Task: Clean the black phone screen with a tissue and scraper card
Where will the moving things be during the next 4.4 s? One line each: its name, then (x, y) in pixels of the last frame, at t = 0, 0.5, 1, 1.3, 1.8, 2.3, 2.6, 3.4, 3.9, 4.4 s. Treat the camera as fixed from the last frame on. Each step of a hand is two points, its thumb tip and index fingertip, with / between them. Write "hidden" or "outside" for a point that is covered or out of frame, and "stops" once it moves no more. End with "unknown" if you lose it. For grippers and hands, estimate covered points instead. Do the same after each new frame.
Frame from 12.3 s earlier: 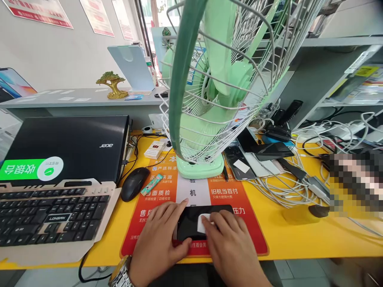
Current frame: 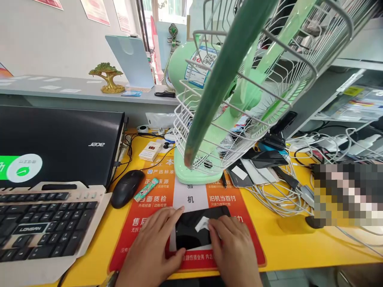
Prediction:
white tissue: (203, 224) (211, 211) (213, 217) (212, 211) (213, 210) (218, 209) (183, 233) (199, 221) (179, 239) (176, 237)
right hand: (213, 226)/(209, 229) (216, 213)/(214, 219) (213, 211)/(213, 219) (212, 211)/(211, 220) (213, 210)/(213, 220) (220, 211)/(221, 219) (201, 227)/(200, 239) (202, 219)/(199, 224) (190, 223)/(189, 231) (187, 222)/(184, 230)

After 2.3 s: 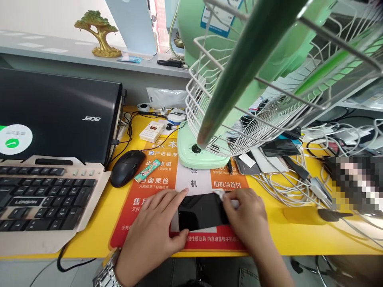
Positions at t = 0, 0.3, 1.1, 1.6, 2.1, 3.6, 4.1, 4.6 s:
black phone: (205, 211) (208, 207) (202, 212) (211, 209) (211, 209) (203, 232) (191, 261) (194, 264)
white tissue: (223, 195) (186, 217) (202, 206) (181, 222) (178, 220) (211, 225) (204, 260) hidden
left hand: (179, 222)/(188, 190) (178, 223)/(188, 191) (178, 227)/(190, 192) (179, 228)/(190, 193) (178, 228)/(190, 192) (172, 266)/(182, 261) (199, 264)/(199, 277) (188, 254)/(199, 240)
right hand: (225, 197)/(225, 205) (204, 212)/(203, 223) (206, 204)/(203, 209) (194, 208)/(192, 215) (190, 206)/(187, 213) (221, 225)/(217, 224) (219, 257)/(214, 263) unknown

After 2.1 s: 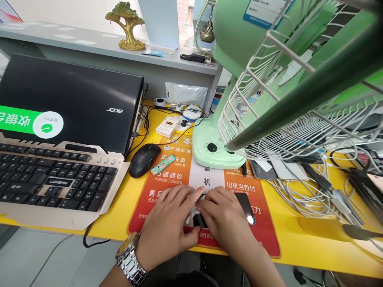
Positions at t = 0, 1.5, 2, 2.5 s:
black phone: (226, 210) (216, 231) (203, 257) (209, 261)
white tissue: (191, 216) (223, 225) (217, 258) hidden
left hand: (191, 224)/(205, 190) (185, 259)/(195, 256) (211, 261)/(207, 272) (203, 250)/(213, 238)
right hand: (204, 204)/(200, 211) (234, 226)/(230, 225) (233, 258)/(228, 263) unknown

